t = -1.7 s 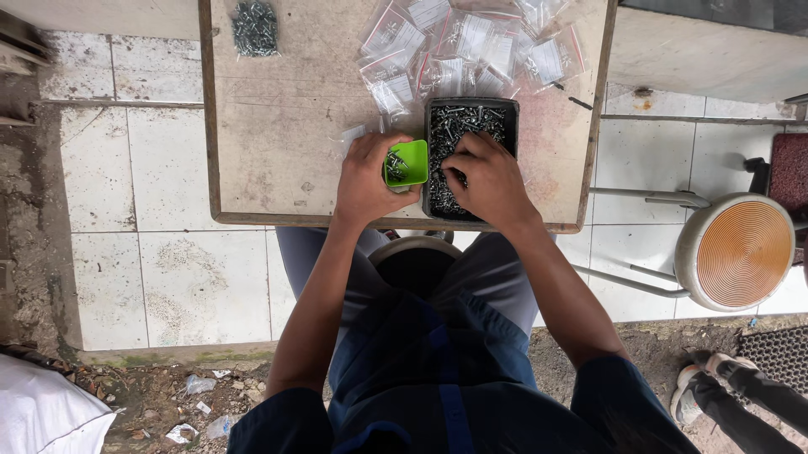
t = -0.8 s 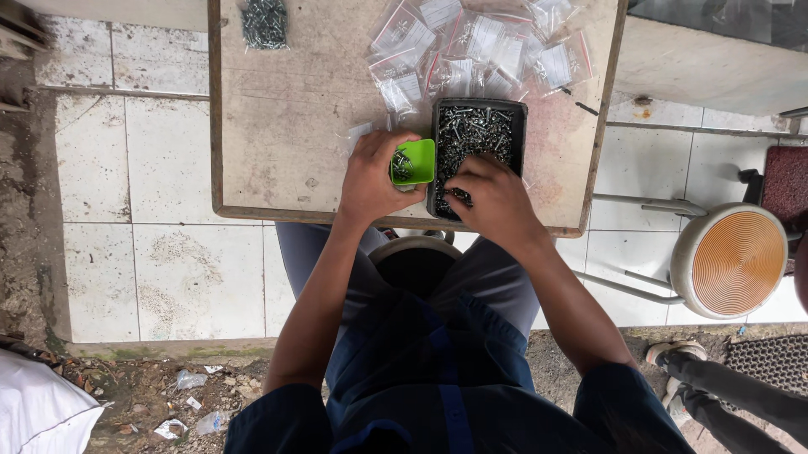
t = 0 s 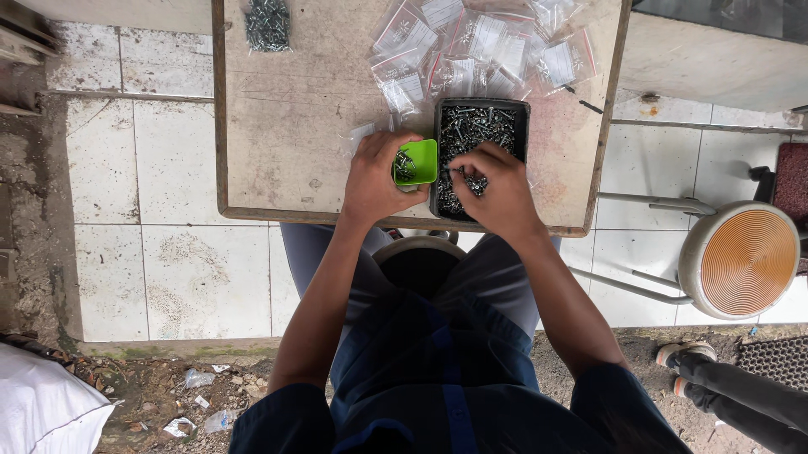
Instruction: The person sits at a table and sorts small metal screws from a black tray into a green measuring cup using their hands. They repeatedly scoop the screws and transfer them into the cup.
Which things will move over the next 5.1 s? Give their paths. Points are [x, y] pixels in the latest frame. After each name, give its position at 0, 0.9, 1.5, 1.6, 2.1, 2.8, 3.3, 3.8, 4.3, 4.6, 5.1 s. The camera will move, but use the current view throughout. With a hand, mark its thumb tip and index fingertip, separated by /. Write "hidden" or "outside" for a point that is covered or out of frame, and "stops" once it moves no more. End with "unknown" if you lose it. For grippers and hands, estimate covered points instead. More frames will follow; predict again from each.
right hand: [456, 172]/[451, 168] [476, 183]/[476, 184] [484, 173]/[483, 174] [482, 169]/[480, 169] [478, 180]/[477, 179] [450, 143]/[445, 136] [440, 154]/[432, 139] [510, 154]/[507, 151] [491, 165]/[491, 160] [486, 164]/[483, 158] [499, 152]/[495, 151]

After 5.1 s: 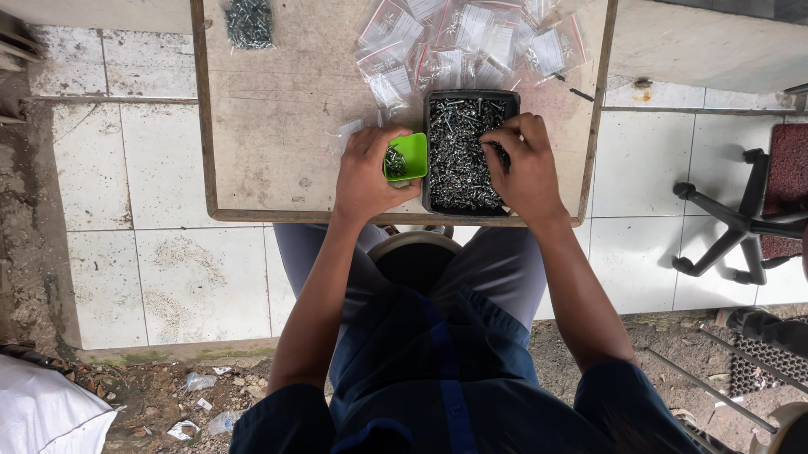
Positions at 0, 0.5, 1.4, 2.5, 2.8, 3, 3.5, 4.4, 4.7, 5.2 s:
left hand: [414, 177]/[410, 133] [414, 178]/[410, 132] [410, 180]/[407, 133] [414, 176]/[408, 131] [413, 177]/[409, 130] [414, 180]/[407, 129] [413, 181]/[410, 131] [412, 171]/[406, 126] [402, 167]/[398, 121] [406, 170]/[400, 127]
right hand: [488, 143]/[484, 142] [478, 163]/[476, 159] [488, 146]/[482, 137] [484, 140]/[483, 138] [498, 126]/[490, 126] [498, 124]/[487, 126] [473, 145]/[478, 145] [469, 142]/[466, 137] [465, 141]/[467, 138] [475, 138]/[471, 125]

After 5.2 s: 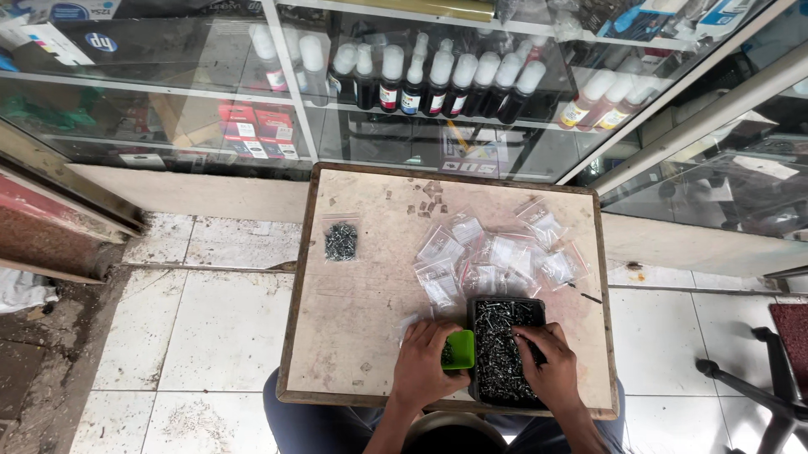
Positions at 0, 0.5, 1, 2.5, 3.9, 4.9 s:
right hand: [518, 339]/[514, 329] [521, 339]/[519, 337] [525, 338]/[529, 336] [499, 335]/[494, 330] [520, 324]/[521, 317] [512, 360]/[510, 359]

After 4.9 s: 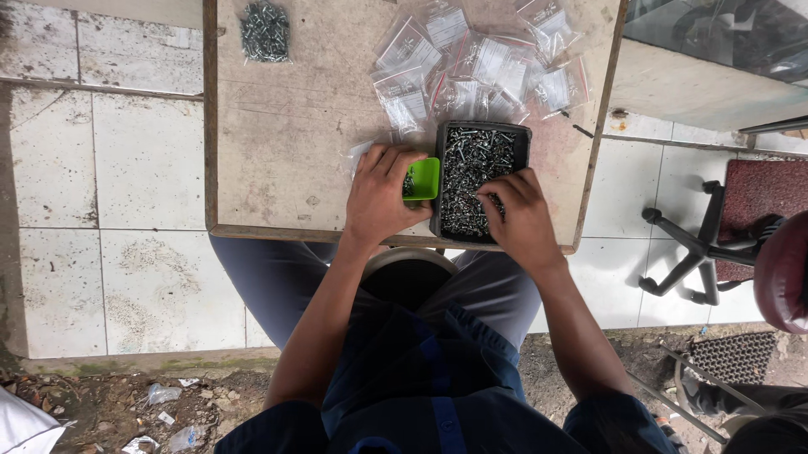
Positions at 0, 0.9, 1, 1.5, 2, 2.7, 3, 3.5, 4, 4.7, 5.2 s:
right hand: [478, 195]/[477, 194] [483, 180]/[479, 177] [482, 181]/[480, 176] [496, 213]/[492, 212] [486, 220]/[484, 216] [478, 216]/[479, 214] [497, 201]/[497, 197] [484, 186]/[481, 175] [467, 211]/[466, 194] [476, 203]/[477, 202] [464, 186]/[468, 170]

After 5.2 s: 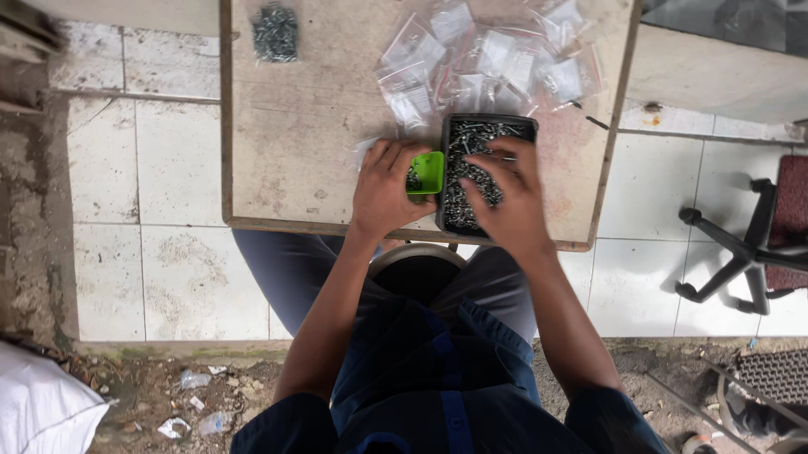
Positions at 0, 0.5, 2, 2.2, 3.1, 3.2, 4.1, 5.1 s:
right hand: [465, 175]/[468, 158] [507, 168]/[512, 148] [528, 177]/[524, 159] [524, 205]/[524, 202] [513, 210]/[510, 207] [511, 212]/[510, 209] [520, 188]/[521, 189] [481, 198]/[482, 190]

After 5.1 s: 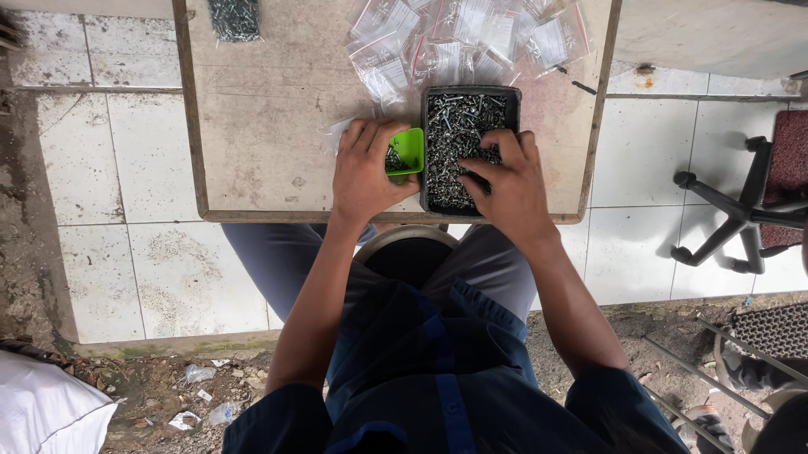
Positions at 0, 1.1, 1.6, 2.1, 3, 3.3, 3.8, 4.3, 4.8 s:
right hand: [462, 175]/[462, 167] [496, 160]/[504, 149] [476, 186]/[478, 187] [477, 181]/[473, 182] [507, 144]/[513, 124] [497, 140]/[495, 130] [470, 148]/[465, 141] [416, 165]/[411, 153] [463, 129]/[464, 129]

